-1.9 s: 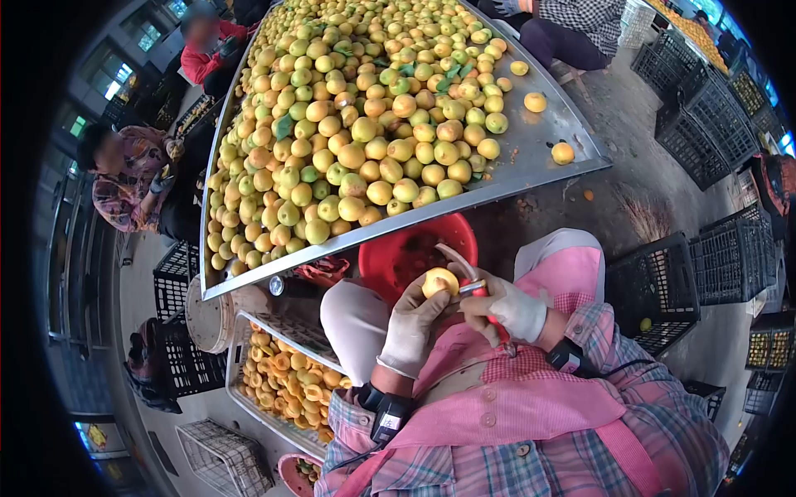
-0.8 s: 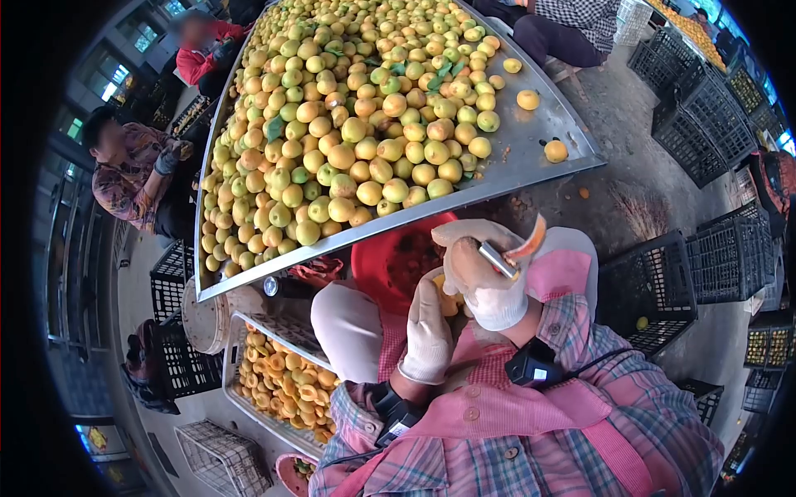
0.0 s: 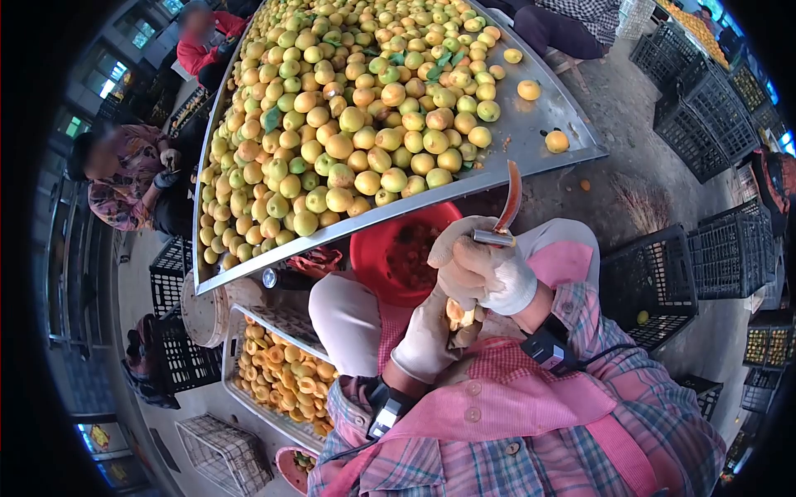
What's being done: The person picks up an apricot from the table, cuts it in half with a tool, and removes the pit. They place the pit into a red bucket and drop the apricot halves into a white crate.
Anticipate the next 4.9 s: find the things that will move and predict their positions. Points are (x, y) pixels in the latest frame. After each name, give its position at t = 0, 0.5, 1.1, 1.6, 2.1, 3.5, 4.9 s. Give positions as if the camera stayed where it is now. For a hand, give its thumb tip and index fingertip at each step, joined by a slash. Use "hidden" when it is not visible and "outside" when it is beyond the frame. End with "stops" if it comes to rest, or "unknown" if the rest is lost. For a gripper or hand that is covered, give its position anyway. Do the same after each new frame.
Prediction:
red-handled curved pitting knife: (499, 234) (517, 206) (428, 242) (444, 198) (392, 90) (452, 246) (476, 275)
yellow apricot: (460, 312) (417, 273) (394, 237) (316, 264) hidden hidden hidden
yellow-orange apricot: hidden hidden hidden hidden (388, 86) (413, 253) (416, 282)
left hand: (477, 323)/(470, 295) (420, 262)/(424, 252) (397, 240)/(401, 224) (311, 257)/(313, 244) (276, 353)/(264, 355) (409, 268)/(419, 239) (408, 302)/(419, 252)
right hand: (453, 241)/(434, 260) (474, 199)/(456, 210) (407, 247)/(401, 236) (423, 204)/(420, 201) (383, 99)/(396, 80) (426, 263)/(417, 229) (471, 293)/(483, 280)

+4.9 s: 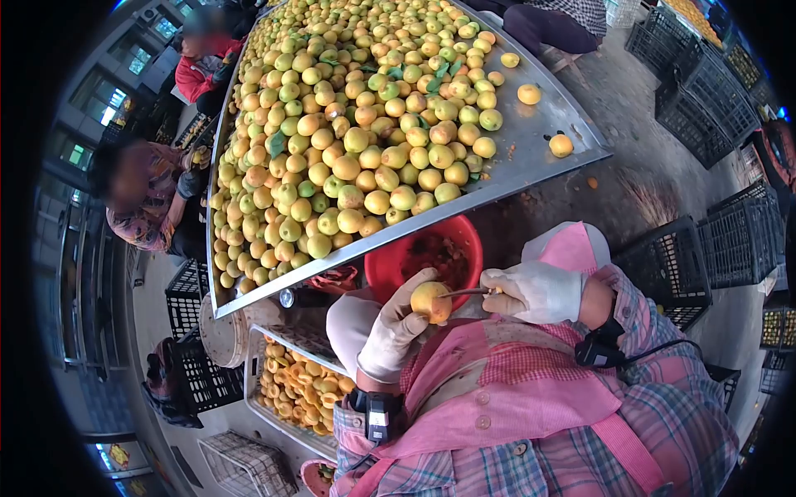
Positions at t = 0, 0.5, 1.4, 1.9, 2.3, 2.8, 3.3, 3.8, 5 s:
red-handled curved pitting knife: (488, 291) (482, 285) (518, 280) (539, 276) (555, 265) (551, 269) (535, 257) (530, 252) (463, 276)
yellow-orange apricot: (430, 302) (430, 276) (464, 245) (494, 236) (520, 229) (519, 237) (501, 250) (494, 261) (423, 312)
left hand: (423, 323)/(432, 271) (441, 292)/(419, 252) (470, 258)/(456, 231) (495, 249)/(484, 224) (523, 243)/(522, 219) (531, 255)/(513, 224) (509, 270)/(500, 240) (501, 279)/(495, 248) (399, 320)/(441, 288)
right hand: (484, 308)/(495, 294) (476, 291)/(481, 307) (514, 269)/(514, 300) (541, 260)/(534, 287) (555, 252)/(555, 270) (552, 248)/(541, 282) (517, 261)/(514, 260) (510, 260)/(509, 262) (456, 303)/(439, 266)

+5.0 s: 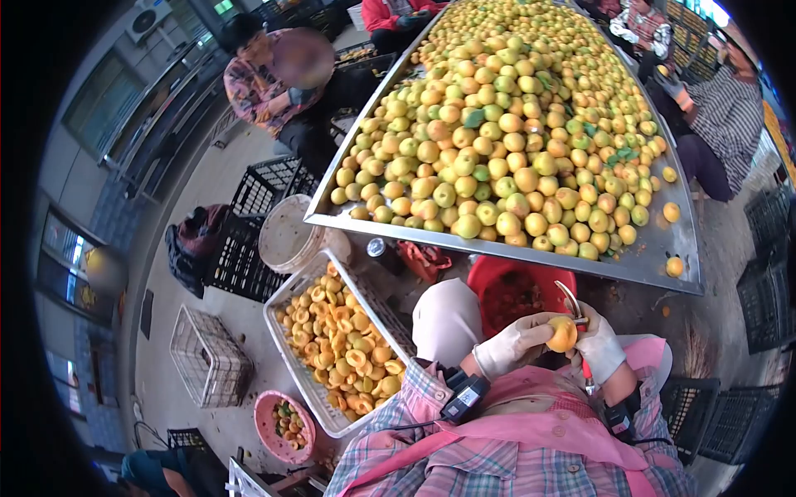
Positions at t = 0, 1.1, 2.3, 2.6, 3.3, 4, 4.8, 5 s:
red-handled curved pitting knife: (581, 323) (539, 313) (513, 329) (528, 310) (579, 322) (587, 325) (631, 317) (628, 338)
yellow-orange apricot: (561, 333) (339, 328) (241, 409) (298, 338) (536, 304) (558, 330) (585, 322) (594, 324)
left hand: (550, 328)/(576, 322) (332, 335)/(339, 326) (236, 414)/(242, 405) (293, 352)/(296, 325) (552, 337)/(539, 277) (573, 367)/(567, 315) (597, 353)/(587, 301) (606, 353)/(596, 306)
right hand: (564, 341)/(566, 305) (532, 323)/(526, 302) (506, 334)/(503, 321) (521, 296)/(513, 290) (566, 329)/(572, 279) (575, 331)/(585, 277) (636, 313)/(627, 279) (620, 343)/(631, 296)

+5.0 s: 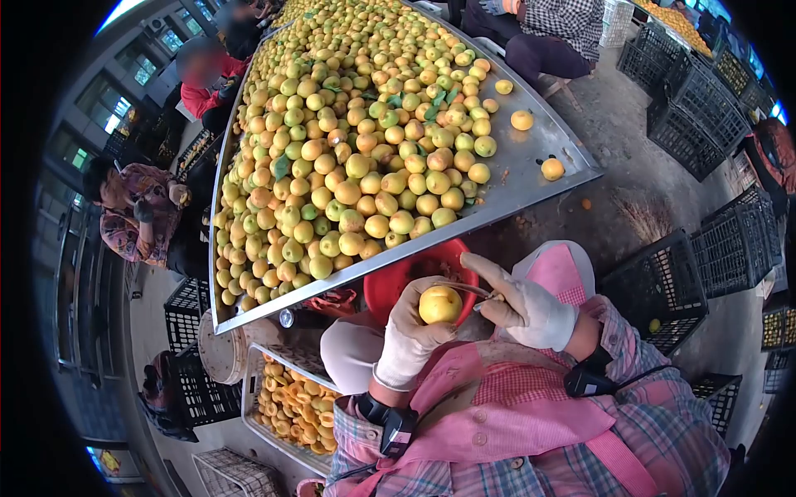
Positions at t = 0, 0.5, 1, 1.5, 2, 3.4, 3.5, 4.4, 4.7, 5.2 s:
red-handled curved pitting knife: (491, 297) (490, 306) (483, 305) (482, 303) (476, 303) (469, 302) (467, 300) (464, 309) (469, 328) (465, 344)
yellow-orange apricot: (440, 306) (451, 307) (445, 305) (443, 301) (434, 295) (430, 294) (427, 291) (427, 301) (436, 324) (435, 344)
left hand: (461, 332)/(444, 281) (478, 330)/(458, 281) (464, 324)/(451, 271) (471, 317)/(440, 268) (466, 312)/(420, 265) (459, 309)/(410, 268) (453, 307)/(412, 268) (461, 316)/(425, 287) (450, 333)/(443, 310) (452, 359)/(443, 332)
right hand: (481, 309)/(471, 252) (475, 321)/(466, 265) (470, 314)/(466, 251) (465, 318)/(453, 252) (455, 316)/(443, 252) (449, 316)/(439, 256) (448, 317)/(436, 256) (439, 324)/(417, 263) (449, 348)/(411, 303) (453, 370)/(413, 328)

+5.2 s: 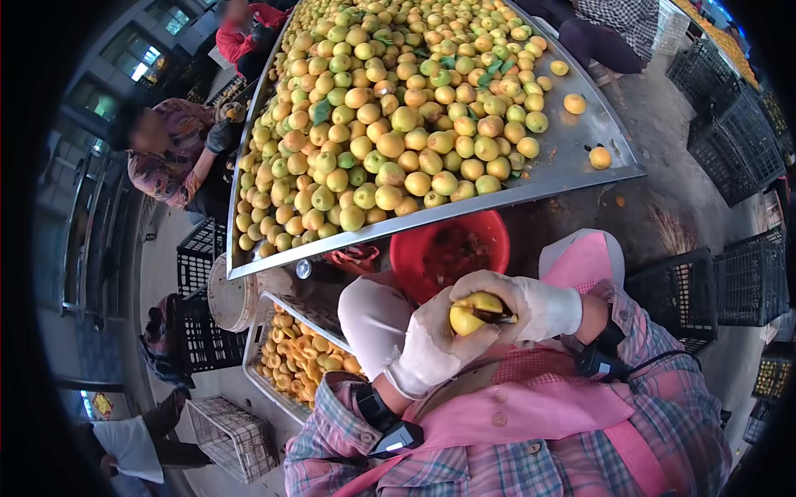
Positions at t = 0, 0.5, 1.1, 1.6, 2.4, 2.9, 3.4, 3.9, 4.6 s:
red-handled curved pitting knife: (505, 319) (469, 303) (460, 309) (464, 293) (443, 303) (441, 295) (448, 304) (456, 233) (558, 268)
yellow-orange apricot: (474, 314) (441, 291) (428, 292) (435, 294) (425, 291) (349, 330) (340, 330) (329, 329) (462, 294)
left hand: (491, 334)/(484, 303) (455, 295)/(445, 282) (434, 295)/(432, 284) (417, 295)/(441, 299) (395, 293)/(400, 284) (347, 334)/(352, 324) (298, 411)/(303, 410) (326, 340)/(324, 304) (493, 297)/(480, 276)
right hand: (488, 345)/(454, 294) (454, 323)/(427, 278) (435, 322)/(419, 285) (441, 316)/(436, 286) (425, 317)/(414, 292) (421, 305)/(412, 270) (446, 308)/(429, 309) (437, 232)/(449, 271) (482, 287)/(486, 277)

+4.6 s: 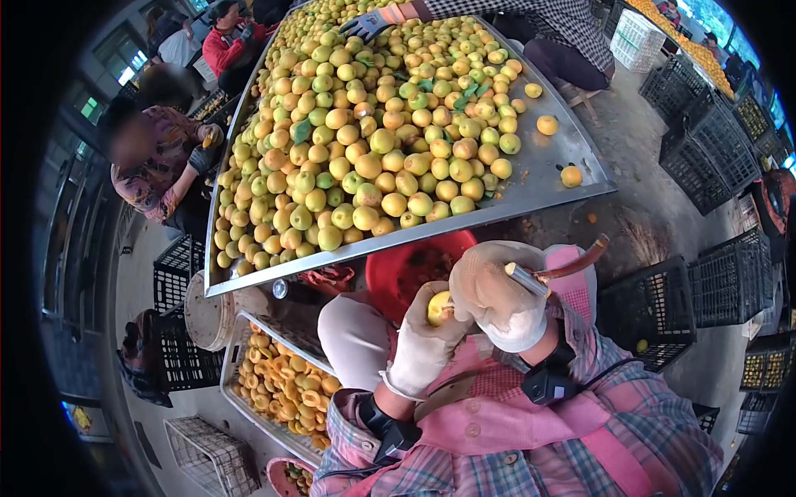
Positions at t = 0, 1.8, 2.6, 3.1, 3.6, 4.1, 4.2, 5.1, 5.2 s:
red-handled curved pitting knife: (532, 278) (464, 248) (415, 278) (412, 283) (401, 280) (441, 259) (444, 250) (356, 165) (354, 164)
yellow-orange apricot: (440, 308) (408, 282) (371, 301) (375, 298) (364, 317) (293, 348) hidden hidden hidden
left hand: (471, 310)/(457, 291) (408, 287)/(407, 268) (343, 289)/(378, 287) (390, 300)/(385, 287) (385, 312)/(367, 301) (300, 350)/(287, 340) (277, 368)/(276, 365) (284, 296)/(295, 276) (283, 297)/(294, 277)
right hand: (461, 299)/(464, 290) (429, 242)/(434, 251) (399, 299)/(383, 283) (402, 300)/(387, 271) (388, 299)/(380, 284) (425, 267)/(426, 265) (427, 261)/(427, 259) (353, 171)/(354, 150) (355, 169)/(355, 148)

